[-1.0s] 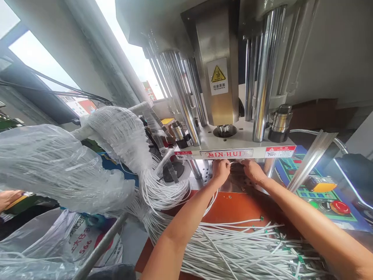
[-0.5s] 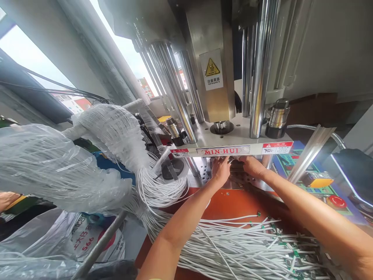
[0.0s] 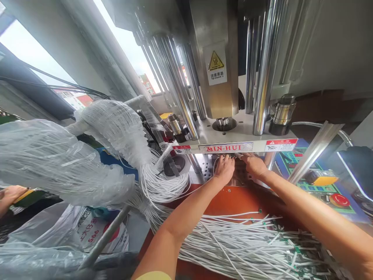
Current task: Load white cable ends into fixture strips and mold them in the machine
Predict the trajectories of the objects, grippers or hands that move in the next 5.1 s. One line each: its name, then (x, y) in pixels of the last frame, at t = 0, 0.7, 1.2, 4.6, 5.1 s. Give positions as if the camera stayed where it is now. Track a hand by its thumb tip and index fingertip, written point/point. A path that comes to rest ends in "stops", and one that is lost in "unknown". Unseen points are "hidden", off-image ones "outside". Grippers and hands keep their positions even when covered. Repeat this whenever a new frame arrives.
small bunch of white cables: hidden (208, 201) (191, 192) (214, 186) (214, 186)
left hand: (231, 164)/(234, 159) (227, 167)/(229, 157) (229, 173)/(227, 161) (193, 274)/(196, 270) outside

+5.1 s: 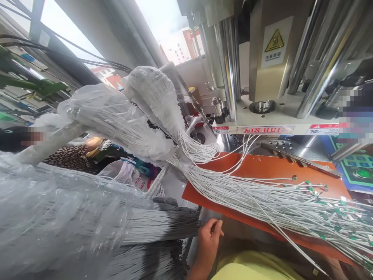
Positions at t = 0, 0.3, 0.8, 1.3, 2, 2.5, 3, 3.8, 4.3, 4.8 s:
metal fixture strip: (300, 159) (300, 159) (300, 159) (300, 159) (300, 159) (300, 159) (300, 159) (300, 159) (287, 149) (286, 147)
small bunch of white cables: hidden hidden hidden hidden hidden (275, 192) (291, 174) (272, 170) (265, 162) (263, 166)
left hand: (221, 220)/(222, 229) (242, 204)/(240, 188) (241, 200)/(238, 186) (246, 194)/(242, 179) (242, 194)/(240, 181) (284, 203)/(281, 181) (296, 174)/(290, 181) (283, 167)/(283, 174) (264, 162)/(259, 173) (266, 165)/(266, 172)

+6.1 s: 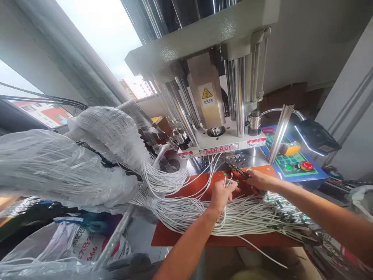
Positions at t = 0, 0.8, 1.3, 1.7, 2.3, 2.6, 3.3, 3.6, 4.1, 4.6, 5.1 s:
small bunch of white cables: (227, 185) (236, 185) (236, 184) (234, 183) (227, 182) (231, 182) (232, 187) (231, 187) (231, 184) (229, 186) (227, 188)
left hand: (237, 183)/(237, 186) (244, 186)/(244, 187) (243, 185)/(243, 186) (244, 185)/(243, 187) (234, 177)/(232, 180) (238, 180)/(235, 178) (239, 182)/(239, 181) (239, 180)/(239, 180) (237, 168)/(236, 166) (232, 170)/(232, 171) (233, 177)/(233, 177)
right hand: (249, 182)/(246, 182) (249, 184)/(248, 183) (247, 185)/(248, 184) (243, 187)/(245, 183) stops

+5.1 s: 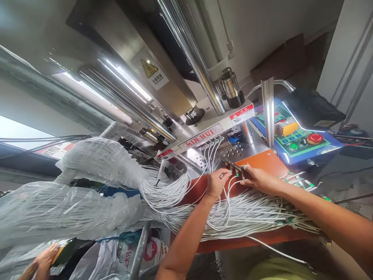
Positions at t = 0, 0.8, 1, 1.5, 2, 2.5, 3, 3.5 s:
left hand: (231, 174)/(232, 174) (231, 173)/(233, 172) (231, 172)/(232, 173) (232, 172)/(232, 169) (232, 173)/(229, 172) (212, 171)/(210, 162) (225, 171)/(225, 170) (226, 169)/(228, 169)

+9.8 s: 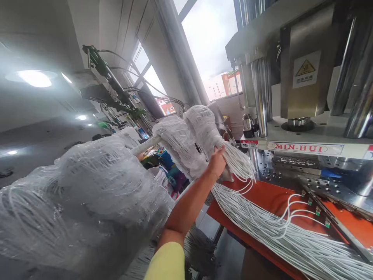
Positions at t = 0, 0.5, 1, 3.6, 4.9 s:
metal fixture strip: (344, 206) (344, 206) (349, 200) hidden hidden
metal fixture strip: (328, 218) (328, 218) (328, 218) (298, 157) (301, 158)
small bunch of white cables: (244, 167) (222, 151) hidden hidden hidden
small bunch of white cables: (291, 210) (291, 210) (291, 210) (278, 173) (274, 187)
left hand: (224, 146)/(224, 146) (220, 139)/(219, 145) (265, 195)/(269, 193) (279, 152)/(281, 151) (295, 171)/(296, 161)

